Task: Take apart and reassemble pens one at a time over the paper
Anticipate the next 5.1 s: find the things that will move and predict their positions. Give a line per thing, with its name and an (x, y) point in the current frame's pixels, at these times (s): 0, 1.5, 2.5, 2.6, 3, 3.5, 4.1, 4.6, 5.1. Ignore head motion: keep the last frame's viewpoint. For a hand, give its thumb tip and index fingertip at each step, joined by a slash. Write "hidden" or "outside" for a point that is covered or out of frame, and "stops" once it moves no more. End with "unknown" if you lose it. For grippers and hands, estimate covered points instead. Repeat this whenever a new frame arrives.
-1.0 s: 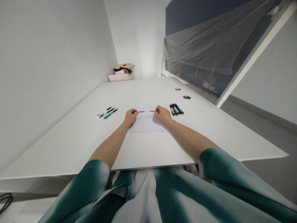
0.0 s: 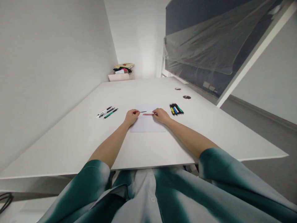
left hand: (139, 113)/(140, 114) (146, 116)/(146, 116) (141, 117)/(143, 116) (141, 117)/(142, 115) (141, 117)/(142, 117) (141, 118)/(143, 116) (134, 116)/(136, 114) stops
right hand: (155, 115)/(152, 114) (148, 117)/(147, 116) (151, 117)/(150, 118) (151, 117)/(150, 118) (151, 117)/(151, 118) (151, 118)/(150, 118) (157, 112)/(156, 112) stops

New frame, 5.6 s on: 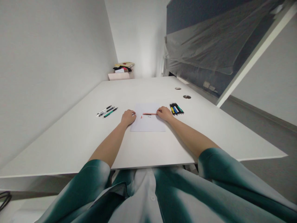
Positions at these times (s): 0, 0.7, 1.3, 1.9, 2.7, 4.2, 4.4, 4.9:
left hand: (135, 115)/(135, 114) (135, 115)/(135, 114) (146, 118)/(148, 116) (147, 120)/(149, 118) (146, 119)/(149, 118) (140, 114)/(142, 113) (140, 114)/(142, 113) (142, 115)/(145, 112)
right hand: (158, 112)/(157, 113) (157, 111)/(157, 111) (152, 116)/(151, 116) (152, 116)/(152, 117) (152, 116)/(151, 117) (152, 113)/(148, 112) stops

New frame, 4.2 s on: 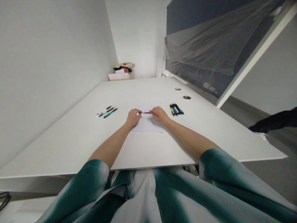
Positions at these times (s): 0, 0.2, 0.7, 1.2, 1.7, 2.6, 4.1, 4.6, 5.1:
right hand: (152, 113)/(148, 113) (152, 113)/(148, 113) (151, 115)/(146, 114) (151, 115)/(148, 115) (152, 115)/(149, 115) (152, 116)/(148, 115) (154, 113)/(152, 112) (152, 115)/(151, 116) (157, 113)/(156, 112)

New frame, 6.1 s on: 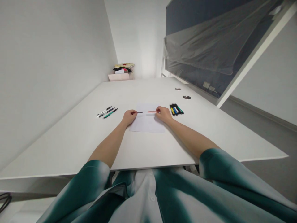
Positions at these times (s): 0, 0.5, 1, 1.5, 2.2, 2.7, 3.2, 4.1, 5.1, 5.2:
pink pen: (152, 111) (151, 112) (147, 114) stops
left hand: (137, 114)/(138, 114) (139, 114)/(140, 114) (142, 115)/(144, 114) (143, 116)/(143, 115) (143, 116)/(143, 115) (143, 116)/(143, 115) stops
right hand: (157, 113)/(156, 112) (156, 114)/(154, 113) (153, 116)/(150, 115) (152, 117)/(150, 115) stops

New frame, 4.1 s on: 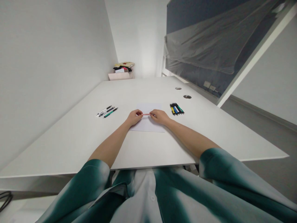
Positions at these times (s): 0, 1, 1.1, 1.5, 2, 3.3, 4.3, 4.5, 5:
pink pen: (147, 114) (147, 114) (147, 114) (147, 114) (146, 115) (147, 114) (166, 105) (165, 106) (167, 108)
right hand: (150, 116)/(149, 116) (151, 116)/(150, 115) (150, 115)/(150, 115) (150, 116)/(150, 115) (151, 115)/(149, 115) (152, 116)/(149, 115) (166, 104)/(168, 106) (164, 106)/(166, 108) (167, 110)/(167, 109)

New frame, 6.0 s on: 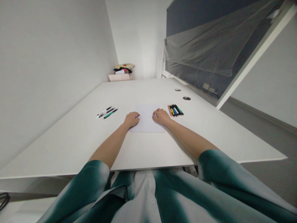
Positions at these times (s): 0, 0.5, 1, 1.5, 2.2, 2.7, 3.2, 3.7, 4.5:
green and black pen: (110, 113) (110, 113) (110, 113) (110, 113) (114, 112) (124, 112) (135, 112) (147, 112) (146, 112)
left hand: (137, 119)/(140, 116) (137, 117)/(138, 117) (137, 117)/(138, 117) (129, 111)/(130, 111) (114, 115)/(113, 112) (123, 114)/(122, 114) (135, 113)/(136, 110) (145, 119)/(146, 110) (137, 113)/(138, 113)

